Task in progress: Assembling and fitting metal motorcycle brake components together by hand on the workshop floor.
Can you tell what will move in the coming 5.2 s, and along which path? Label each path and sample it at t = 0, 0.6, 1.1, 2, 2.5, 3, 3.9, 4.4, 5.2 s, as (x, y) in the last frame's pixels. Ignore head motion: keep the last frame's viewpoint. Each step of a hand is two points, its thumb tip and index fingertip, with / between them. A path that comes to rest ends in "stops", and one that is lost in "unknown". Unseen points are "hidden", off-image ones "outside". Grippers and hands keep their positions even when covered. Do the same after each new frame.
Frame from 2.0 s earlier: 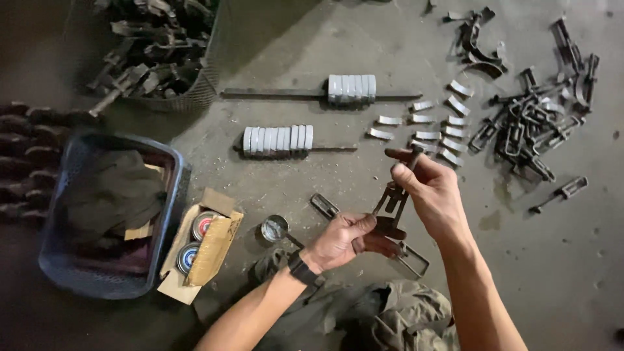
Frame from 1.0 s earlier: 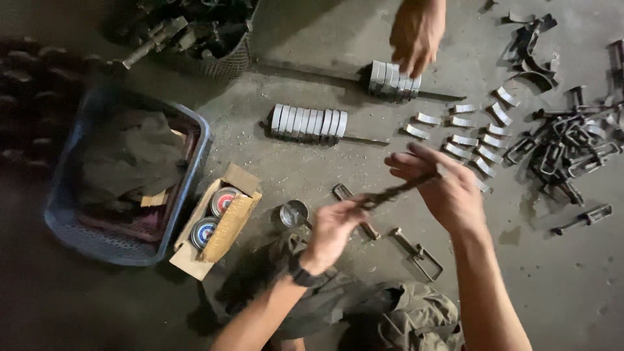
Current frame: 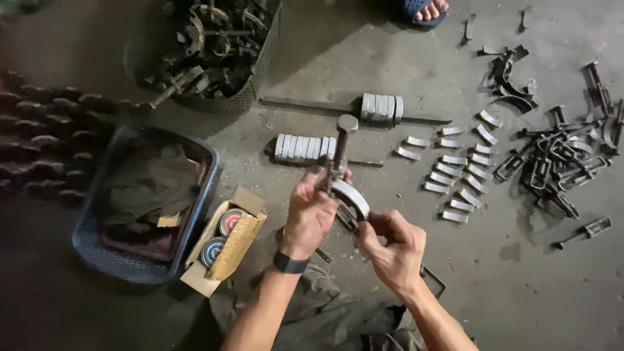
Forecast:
metal screw clamp with long hex bolt: (337, 164) (354, 182) (364, 190) (362, 197) (372, 206) (411, 246) (388, 194) (379, 191) (384, 210)
curved silver brake shoe: (352, 198) (354, 201) (358, 203) (355, 206) (353, 209) (366, 223) (379, 210) (370, 206) (363, 204)
curved steel backing strip: hidden hidden hidden (446, 200) (375, 224) (382, 234) (386, 219) (378, 215) hidden
left hand: (327, 195)/(328, 158) (330, 190)/(344, 189) (342, 196)/(355, 186) (338, 202)/(350, 191) (337, 208)/(355, 194) (361, 228)/(371, 208) (361, 202)/(384, 192) (352, 201)/(372, 194) (359, 206)/(373, 199)
right hand: (363, 223)/(366, 220) (353, 186)/(351, 170) (362, 196)/(365, 180) (444, 207)/(447, 201) (380, 243)/(389, 237) (378, 247)/(390, 233) (391, 203)/(397, 172) (389, 224)/(402, 204) (412, 214)/(415, 190)

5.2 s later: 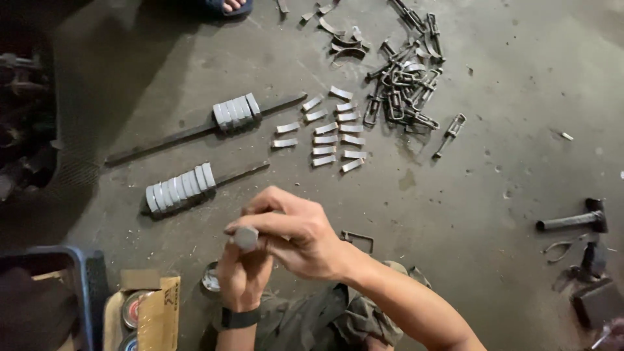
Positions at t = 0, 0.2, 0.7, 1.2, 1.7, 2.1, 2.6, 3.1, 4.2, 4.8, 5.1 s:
metal screw clamp with long hex bolt: (245, 240) (242, 238) (232, 247) (234, 231) (246, 249) (248, 250) (246, 246) (212, 255) (278, 241) (277, 252) (277, 254)
curved silver brake shoe: (232, 237) (233, 236) (219, 244) (219, 247) (215, 265) (215, 261) (216, 259) (214, 258) (217, 260) (249, 252) (246, 256)
curved steel backing strip: hidden hidden (421, 132) (304, 242) (232, 276) (230, 267) (230, 264) (226, 264) (224, 257) (256, 256) (255, 260)
left hand: (231, 240)/(246, 223) (219, 244)/(232, 225) (204, 252)/(221, 239) (204, 259)/(211, 234) (198, 272)/(212, 250) (201, 270)/(213, 246) (199, 268)/(212, 244) (191, 267)/(208, 240) (228, 267)/(225, 246) (243, 255)/(251, 239) (230, 256)/(245, 241)
right hand: (258, 240)/(239, 220) (340, 183)/(329, 163) (421, 141)/(420, 137) (312, 251)/(315, 237) (240, 287)/(240, 266) (235, 274)/(237, 261) (228, 275)/(227, 252) (189, 273)/(179, 241) (321, 223)/(334, 223) (298, 264)/(296, 249) (286, 274)/(280, 252)

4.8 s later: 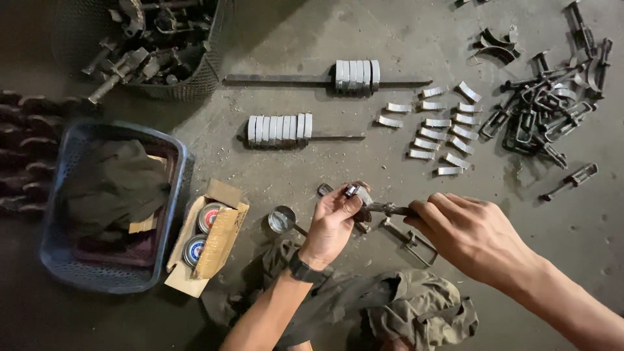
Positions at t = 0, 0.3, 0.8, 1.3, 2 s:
metal screw clamp with long hex bolt: (392, 210) (392, 211) (379, 192) (387, 199) (408, 219)
curved silver brake shoe: (360, 199) (357, 201) (355, 198) (346, 198) (357, 205)
left hand: (355, 199)/(365, 189) (344, 194)/(359, 188) (337, 196)/(356, 186) (334, 199)/(345, 181) (357, 221)/(359, 199)
right hand: (413, 229)/(418, 214) (398, 232)/(401, 211) (380, 202)/(374, 189) (371, 215)/(377, 185) (373, 224)/(376, 204)

